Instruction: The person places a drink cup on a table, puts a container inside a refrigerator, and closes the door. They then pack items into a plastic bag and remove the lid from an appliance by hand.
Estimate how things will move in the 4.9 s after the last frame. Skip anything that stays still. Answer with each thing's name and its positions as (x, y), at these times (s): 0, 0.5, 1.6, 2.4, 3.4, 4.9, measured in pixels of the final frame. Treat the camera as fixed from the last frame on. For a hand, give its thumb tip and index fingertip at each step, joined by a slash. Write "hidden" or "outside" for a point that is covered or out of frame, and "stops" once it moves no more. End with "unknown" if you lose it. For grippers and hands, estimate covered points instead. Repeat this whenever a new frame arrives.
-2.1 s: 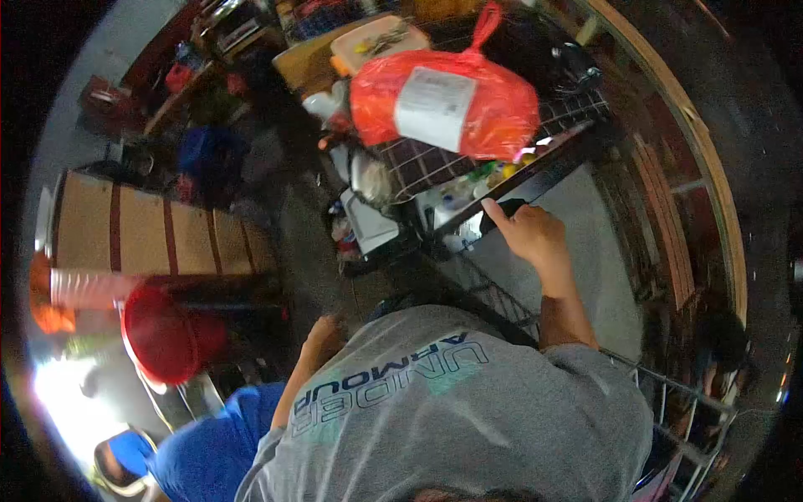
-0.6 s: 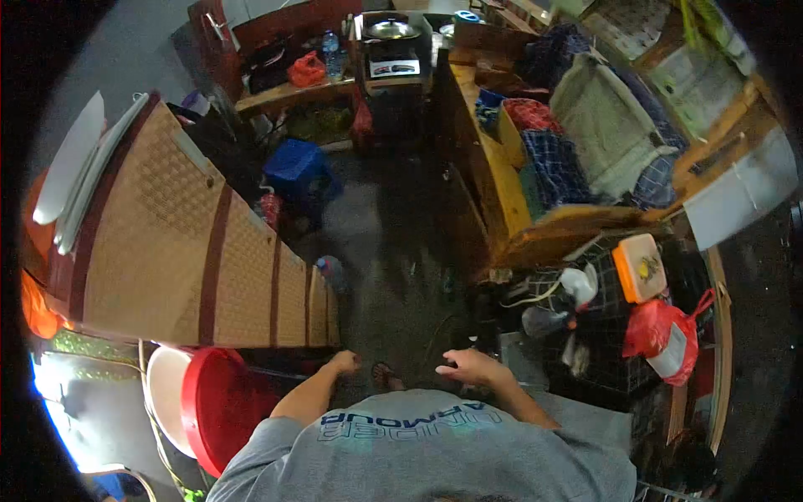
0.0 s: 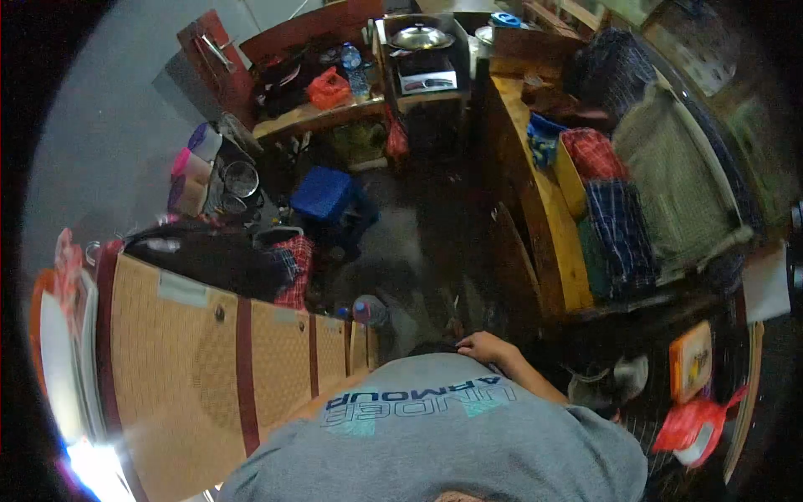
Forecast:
black bowl with red interior: hidden (279, 76) (279, 76) (275, 67) (247, 28) (557, 81)
left hand: (377, 381)/(373, 376) (374, 311)/(371, 314) (297, 65)/(293, 66) (282, 50)/(280, 54) (252, 21)/(252, 19) (545, 61)/(553, 61)
right hand: (461, 350)/(461, 342) (483, 251)/(495, 261) (471, 126)/(477, 132) (458, 154)/(460, 159) (457, 150)/(459, 156) (598, 86)/(594, 92)

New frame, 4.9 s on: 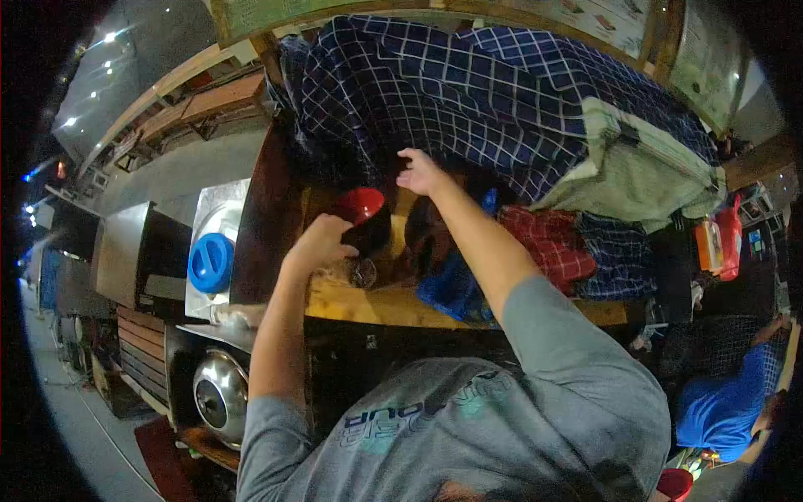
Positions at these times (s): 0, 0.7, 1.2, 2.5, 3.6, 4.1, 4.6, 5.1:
black bowl with red interior: (360, 217) (386, 174) hidden hidden hidden hidden hidden hidden
large navy checkered cloth: (452, 107) (440, 89) (440, 79) (439, 103) stops
small clear plastic container: hidden hidden hidden hidden hidden outside outside (132, 472)
left hand: (351, 248)/(349, 226) (380, 210)/(384, 194) (366, 175)/(371, 167) outside outside outside outside (161, 486)/(151, 479)
right hand: (399, 149)/(397, 158) (375, 82)/(366, 88) (381, 103)/(391, 97) (372, 444)/(372, 446) (373, 460)/(372, 443) (390, 446)/(392, 431) (422, 422)/(424, 409) (501, 377)/(504, 367)

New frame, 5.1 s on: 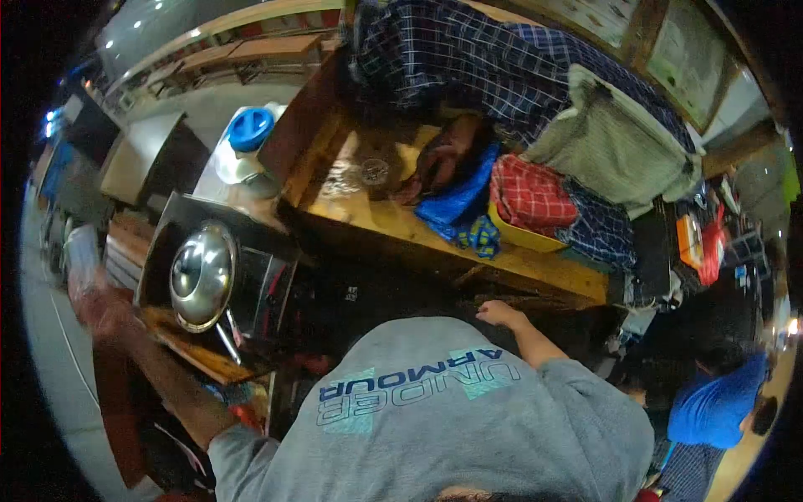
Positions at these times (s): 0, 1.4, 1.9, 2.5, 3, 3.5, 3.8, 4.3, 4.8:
black plastic bag with red contents: hidden hidden hidden hidden hidden hidden hidden (298, 326) (314, 338)
left hand: (101, 282)/(95, 277) (433, 118)/(430, 103) (361, 415)/(359, 414) (359, 448)/(351, 445) (285, 427)/(280, 421) (307, 349)/(306, 349) (300, 343)/(301, 349) (282, 349)/(286, 352) (287, 360)/(291, 359)
right hand: (476, 314)/(481, 309) (494, 343)/(494, 345) (467, 314)/(468, 317) (435, 328)/(435, 329) (429, 362)/(428, 362) (431, 378)/(432, 378) (477, 410)/(480, 410) (461, 373)/(460, 369) (448, 369)/(449, 367)

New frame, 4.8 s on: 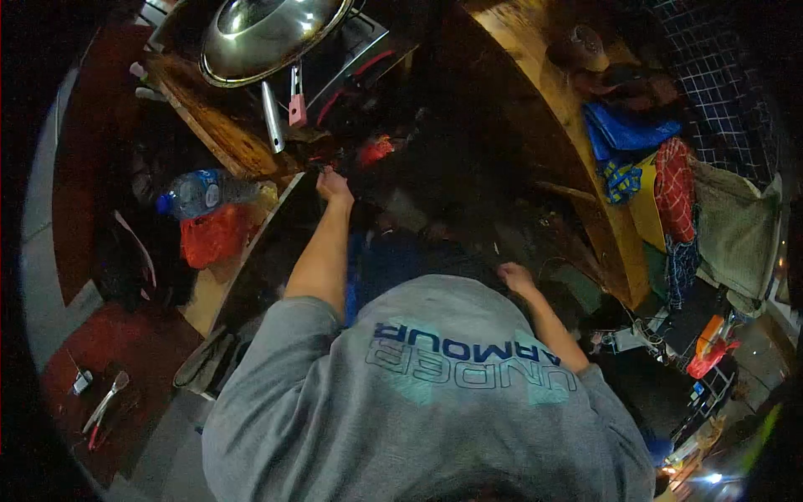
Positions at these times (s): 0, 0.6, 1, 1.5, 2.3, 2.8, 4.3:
black plastic bag with red contents: (370, 153) (369, 153) (361, 152) (366, 145) (370, 146) (366, 140) (422, 212)
left hand: (323, 166)/(325, 165) (324, 174)/(329, 172) (322, 171)/(328, 173) (324, 157)/(331, 161) (324, 161)/(324, 162) (318, 154)/(323, 149) (388, 220)/(390, 224)
right hand: (500, 269)/(499, 266) (318, 162)/(317, 156) (321, 165)/(324, 155) (331, 139)/(336, 144) (328, 135)/(336, 138) (327, 138)/(334, 135) (672, 51)/(655, 62)

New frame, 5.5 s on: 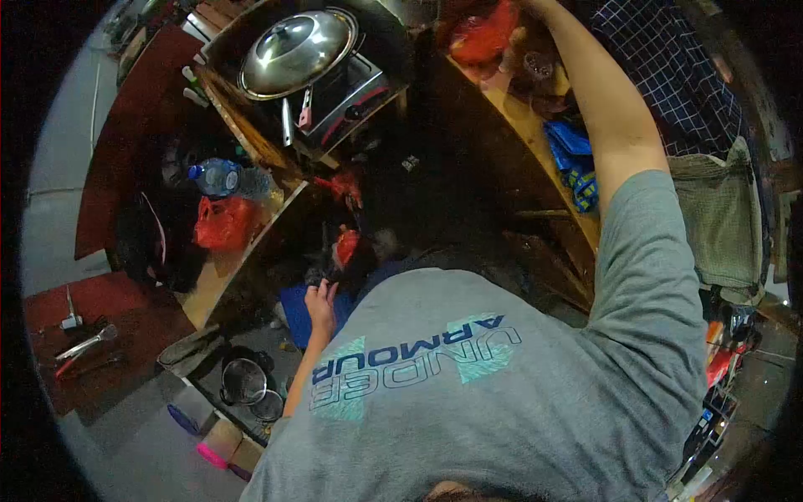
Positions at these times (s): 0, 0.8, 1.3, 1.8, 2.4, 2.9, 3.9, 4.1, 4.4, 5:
black plastic bag with red contents: (341, 251) (300, 254) (279, 257) (264, 260) (274, 250) (270, 246) (331, 225) (342, 217) (350, 216) (344, 202)
small red plastic bag: (344, 188) (344, 188) (342, 192) (348, 211) (363, 177) (356, 186) outside (526, 8) (512, 30) (524, 34)
left hand: (322, 279)/(325, 279) (278, 289)/(279, 290) (265, 296)/(267, 304) (260, 283)/(262, 287) (268, 271)/(268, 277) (260, 272)/(262, 275) (315, 246)/(316, 245) (319, 241)/(321, 238) (323, 237)/(325, 231) (313, 219)/(317, 211)
right hand: outside (370, 157)/(364, 146) (334, 181)/(333, 172) (341, 184)/(345, 183) (338, 160)/(350, 168) (353, 173)/(361, 176) outside outside (514, 9)/(522, 11) (553, 15)/(558, 10)

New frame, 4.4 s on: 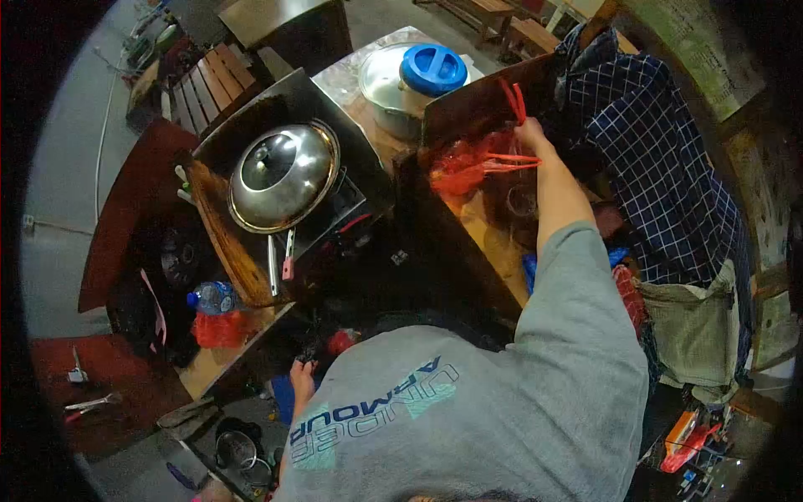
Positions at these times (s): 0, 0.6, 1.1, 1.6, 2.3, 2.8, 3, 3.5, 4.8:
black plastic bag with red contents: (334, 344) (328, 335) (363, 353) (427, 396) (533, 458) (569, 464) (573, 461) (583, 466) outside
left hand: (310, 362)/(312, 356) (301, 348)/(304, 339) (334, 361)/(348, 357) (391, 415)/(405, 417) (537, 459)/(545, 452) (569, 469)/(591, 456) (570, 448)/(580, 447) (617, 414)/(613, 417) outside
right hand: (506, 122)/(514, 122) (538, 182)/(545, 170) (430, 366)/(436, 362) (482, 366)/(479, 369) (556, 448)/(547, 445) (574, 462)/(583, 458) (594, 470)/(605, 467) (614, 493)/(606, 497) (608, 497)/(597, 485)

